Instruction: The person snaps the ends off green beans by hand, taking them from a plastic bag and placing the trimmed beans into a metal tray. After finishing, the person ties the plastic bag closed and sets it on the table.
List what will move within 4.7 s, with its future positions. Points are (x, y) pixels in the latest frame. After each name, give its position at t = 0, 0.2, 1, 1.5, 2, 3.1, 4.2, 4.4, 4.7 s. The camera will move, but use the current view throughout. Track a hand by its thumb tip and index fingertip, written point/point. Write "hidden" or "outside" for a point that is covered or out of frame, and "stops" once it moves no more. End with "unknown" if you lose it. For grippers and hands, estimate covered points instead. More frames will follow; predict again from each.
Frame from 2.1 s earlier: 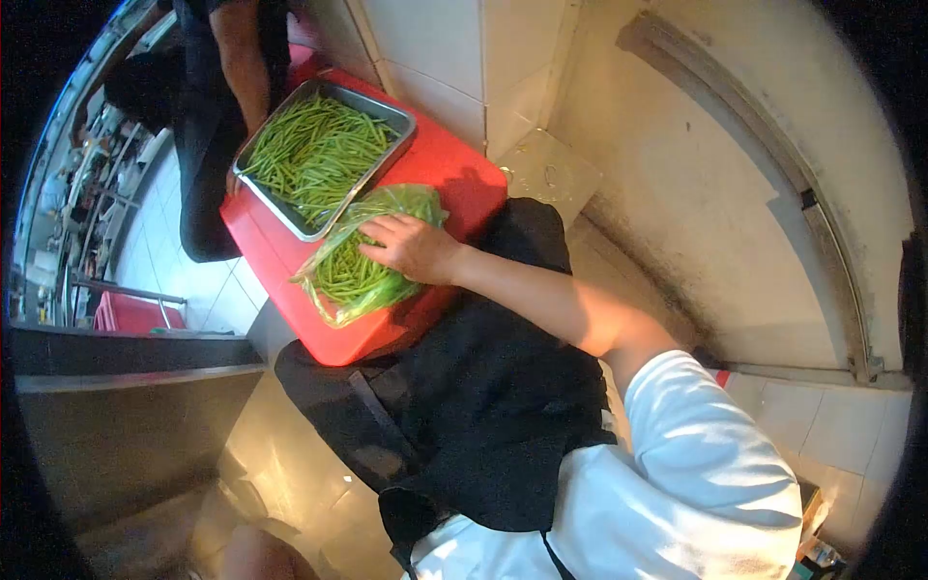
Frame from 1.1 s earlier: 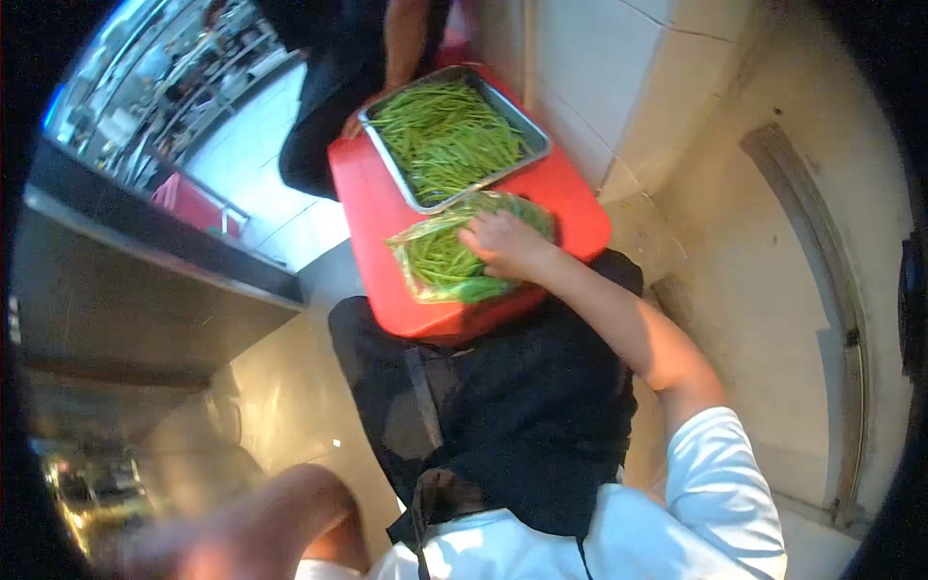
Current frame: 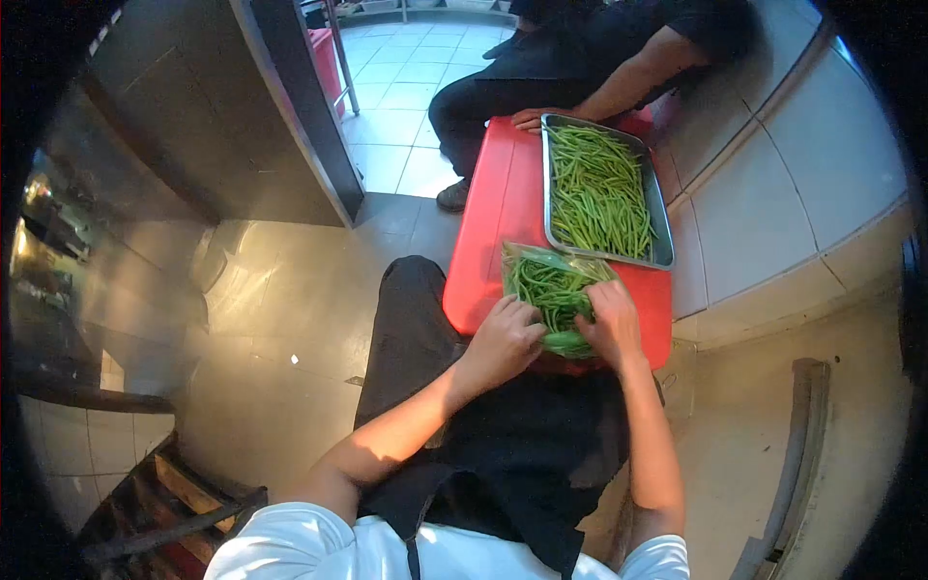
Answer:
handful of green beans: hidden hidden (587, 276) (596, 274) (603, 278) (568, 265) (559, 253) (583, 264) (605, 276)
left hand: (541, 343)/(542, 332) (547, 335)/(543, 313) (575, 289)/(573, 272) (552, 348)/(554, 324) (538, 339)/(537, 330) (581, 263)/(582, 258) (565, 236)/(558, 233) (599, 265)/(590, 251) (621, 292)/(613, 266)
right hand: (586, 317)/(590, 294) (596, 311)/(600, 292) (577, 286)/(581, 268) (579, 278)/(579, 274) (587, 279)/(580, 284) (572, 278)/(584, 261) (592, 275)/(584, 264) (623, 275)/(612, 260) (635, 275)/(616, 262)

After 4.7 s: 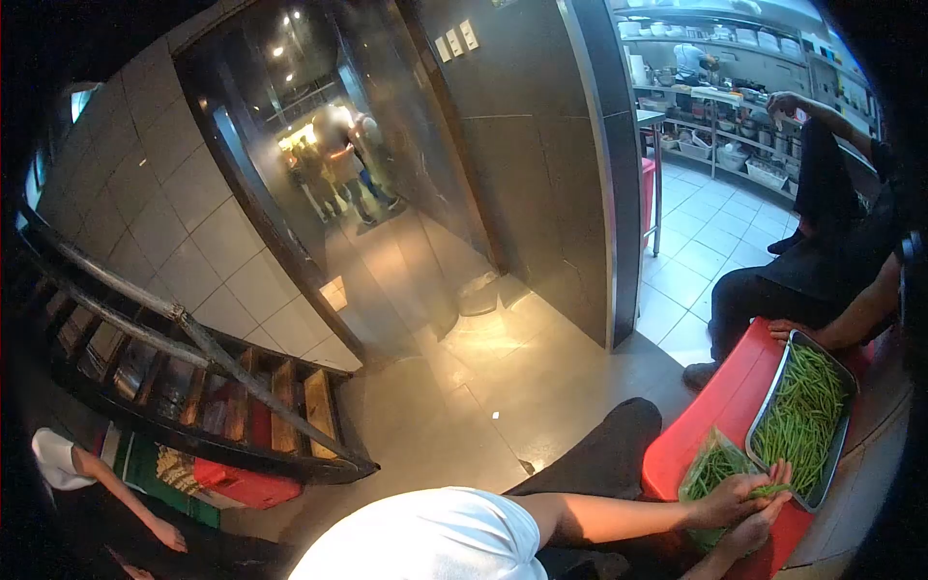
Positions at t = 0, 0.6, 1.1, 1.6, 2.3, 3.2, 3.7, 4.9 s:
handful of green beans: (764, 490) (765, 468) (764, 476) (765, 470) (762, 485) (744, 479) (735, 486) (736, 471)
left hand: (766, 505)/(774, 482) (778, 483)/(790, 444) (785, 467)/(782, 457) (786, 474)/(782, 462) (776, 499)/(778, 472) (756, 488)/(751, 497) (736, 504)/(731, 506) (748, 480)/(749, 480)
right hand: (785, 501)/(779, 486) (781, 504)/(774, 489) (780, 501)/(772, 484) (774, 495)/(767, 477) (771, 482)/(762, 467) (766, 488)/(763, 484) (768, 489)/(772, 481) (764, 482)/(763, 478)

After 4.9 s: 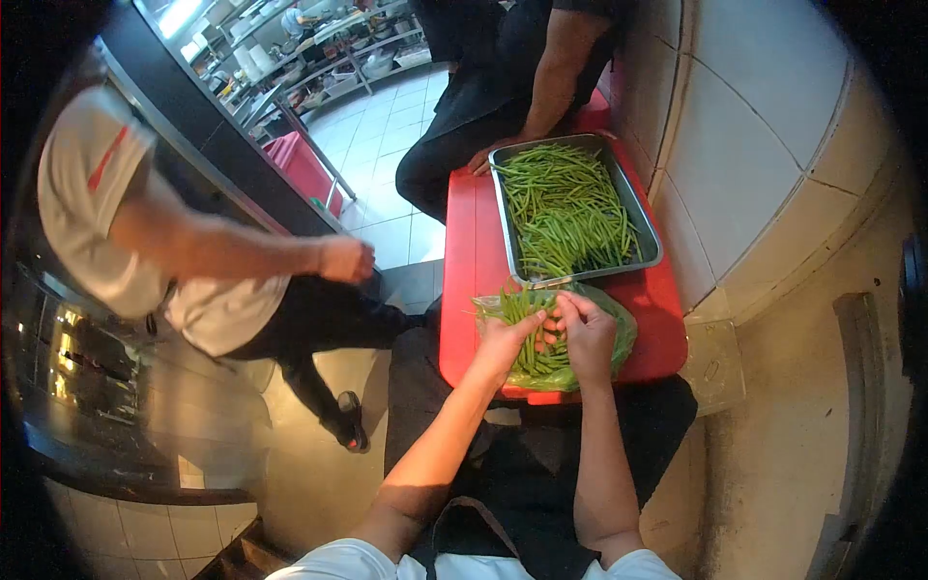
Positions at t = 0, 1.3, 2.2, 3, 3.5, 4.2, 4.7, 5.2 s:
handful of green beans: (522, 318) (506, 322) (512, 316) (514, 321) (511, 319) (501, 317) (512, 323) (503, 327)
left hand: (543, 313)/(546, 310) (527, 309)/(537, 309) (533, 310)/(535, 316) (533, 325)/(534, 323) (527, 312)/(525, 324) (525, 311)/(526, 318) (535, 322)/(536, 322) (533, 319)/(536, 326)
right hand: (561, 300)/(558, 296) (568, 302)/(564, 303) (552, 314)/(549, 319) (543, 319)/(541, 316) (544, 313)/(538, 314) (549, 323)/(549, 318) (544, 313)/(544, 312) (556, 315)/(556, 320)

